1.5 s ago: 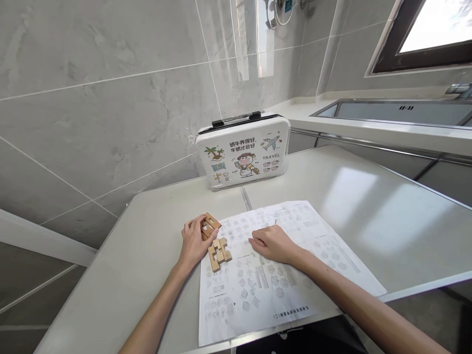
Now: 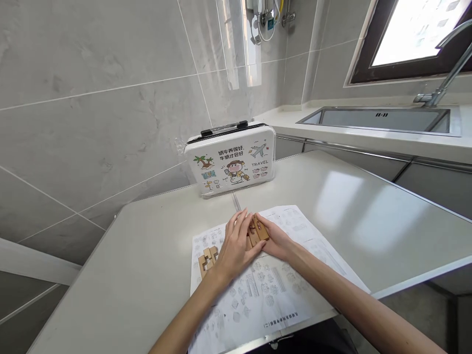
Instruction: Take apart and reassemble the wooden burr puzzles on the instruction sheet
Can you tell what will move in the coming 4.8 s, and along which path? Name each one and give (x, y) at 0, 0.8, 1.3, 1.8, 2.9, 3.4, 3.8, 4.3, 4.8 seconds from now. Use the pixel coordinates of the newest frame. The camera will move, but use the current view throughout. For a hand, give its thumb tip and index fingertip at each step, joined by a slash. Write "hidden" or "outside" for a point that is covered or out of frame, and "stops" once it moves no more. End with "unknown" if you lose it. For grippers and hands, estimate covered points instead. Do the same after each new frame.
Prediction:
dark brown wooden burr puzzle: (256, 232) (256, 228) (253, 228) (251, 231) (242, 222) (243, 230) stops
left hand: (264, 242)/(257, 214) (248, 243)/(238, 228) (244, 237)/(240, 233) (236, 233)/(244, 230) (234, 230)/(238, 231) (238, 234)/(242, 237) (238, 234)/(242, 238) (237, 233)/(239, 237) (234, 232)/(236, 237)
right hand: (255, 214)/(246, 219) (259, 211)/(247, 213) (256, 212)/(245, 216) (254, 214)/(243, 217) (251, 218)/(244, 209) (243, 236)/(235, 222) (243, 236)/(235, 224) (254, 213)/(248, 224) (256, 212)/(251, 225)

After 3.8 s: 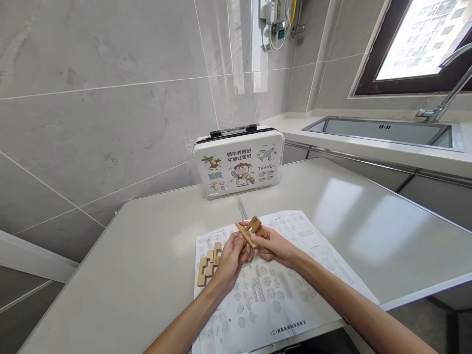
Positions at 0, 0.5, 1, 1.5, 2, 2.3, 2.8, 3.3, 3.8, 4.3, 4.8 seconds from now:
left hand: (245, 235)/(248, 240) (244, 234)/(246, 239) (241, 233)/(243, 238) (240, 232)/(241, 235) (243, 233)/(245, 233) (242, 234)/(245, 233) (246, 237)/(247, 233) (244, 237)/(245, 233) (247, 237)/(250, 234) (256, 244)/(263, 251) (261, 248)/(265, 252)
right hand: (251, 237)/(241, 226) (261, 215)/(255, 226) (263, 214)/(258, 227) (264, 216)/(263, 223) (264, 215)/(262, 223) (262, 222)/(261, 227) (259, 224)/(262, 231) (257, 225)/(261, 234) (257, 223)/(256, 232) (254, 227)/(256, 236) (254, 233)/(256, 238)

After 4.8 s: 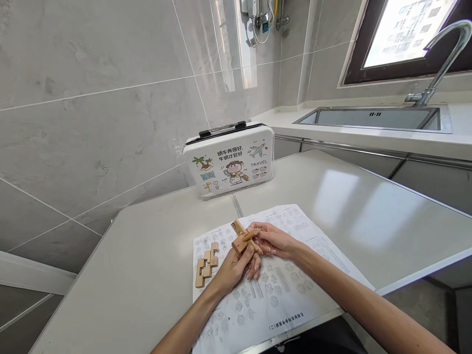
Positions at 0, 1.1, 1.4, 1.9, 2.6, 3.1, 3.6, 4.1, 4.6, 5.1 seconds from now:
dark brown wooden burr puzzle: (245, 238) (278, 202) (281, 202) (283, 202) stops
light wooden burr puzzle: (206, 265) (206, 265) (206, 265) (206, 265) (206, 265) (210, 266) (211, 257) (236, 260) (247, 266) (241, 266)
left hand: (255, 246)/(260, 250) (259, 248)/(264, 256) (260, 247)/(264, 256) (260, 248)/(265, 256) (253, 256)/(256, 258) (220, 288)/(219, 245) (220, 270)/(218, 239) (249, 281)/(243, 244) (258, 299)/(253, 248) (243, 288)/(237, 252)
right hand: (248, 232)/(251, 236) (272, 203)/(276, 205) (275, 201)/(278, 204) (278, 199)/(279, 206) (253, 216)/(258, 223) (249, 222)/(253, 227) (247, 224)/(252, 229) (246, 246)/(248, 249) (258, 286)/(254, 273) (260, 274)/(256, 266)

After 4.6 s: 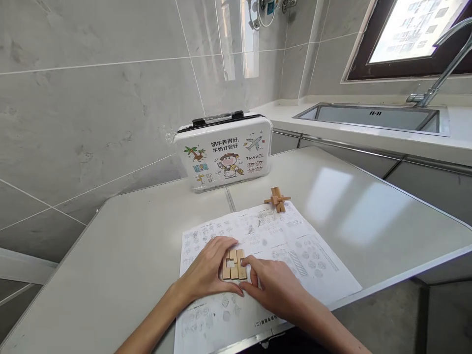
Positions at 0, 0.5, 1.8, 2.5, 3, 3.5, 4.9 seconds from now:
light wooden burr puzzle: (234, 265) (227, 265) (216, 262) (216, 258) (214, 256) (215, 258) (218, 263)
left hand: (244, 297)/(242, 245) (229, 286)/(226, 248) (229, 275)/(222, 244) (228, 270)/(221, 244) (228, 270)/(220, 242) (231, 273)/(221, 243) (234, 280)/(225, 248)
right hand: (245, 284)/(242, 270) (247, 273)/(244, 264) (239, 280)/(237, 267) (239, 257)/(244, 262) (248, 247)/(249, 252) (244, 251)/(245, 241) (232, 261)/(241, 268)

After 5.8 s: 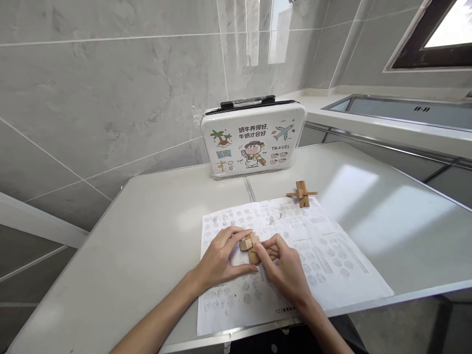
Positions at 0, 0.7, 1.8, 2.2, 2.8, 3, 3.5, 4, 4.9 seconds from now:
light wooden burr puzzle: (251, 246) (246, 241) (246, 248) (247, 246) (293, 222) (314, 215) (323, 212) stops
left hand: (258, 269)/(254, 231) (248, 254)/(250, 228) (246, 267)/(251, 231) (249, 263)/(251, 230) (247, 245)/(248, 225) (247, 243)/(249, 230) (247, 242)/(249, 233) (246, 241)/(249, 236) (250, 254)/(253, 256)
right hand: (256, 243)/(261, 253) (256, 243)/(251, 242) (258, 243)/(264, 269) (258, 243)/(263, 264) (303, 222)/(310, 244) (323, 216)/(330, 238) (332, 210)/(337, 231) (327, 209)/(333, 231) (305, 242)/(312, 263)

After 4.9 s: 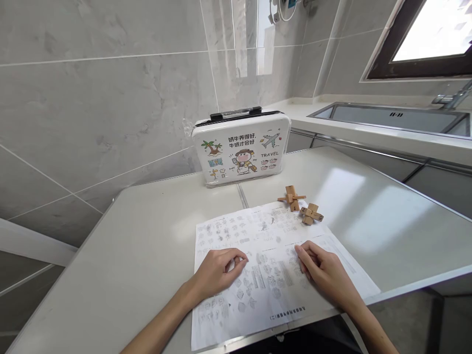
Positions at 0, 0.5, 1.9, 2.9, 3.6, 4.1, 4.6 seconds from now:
dark brown wooden burr puzzle: (291, 199) (291, 199) (291, 199) (291, 199) (293, 196) (262, 197) (224, 235)
left hand: (245, 262)/(248, 265) (243, 264)/(247, 268) (231, 244)/(234, 246) (231, 244)/(233, 245) (231, 245)/(235, 246) (232, 244)/(234, 246) (219, 249)/(225, 217)
right hand: (296, 247)/(305, 268) (296, 247)/(305, 267) (297, 247)/(307, 268) (287, 223)/(294, 242) (287, 191)/(283, 195) (255, 206)/(257, 223) (228, 250)/(235, 260)

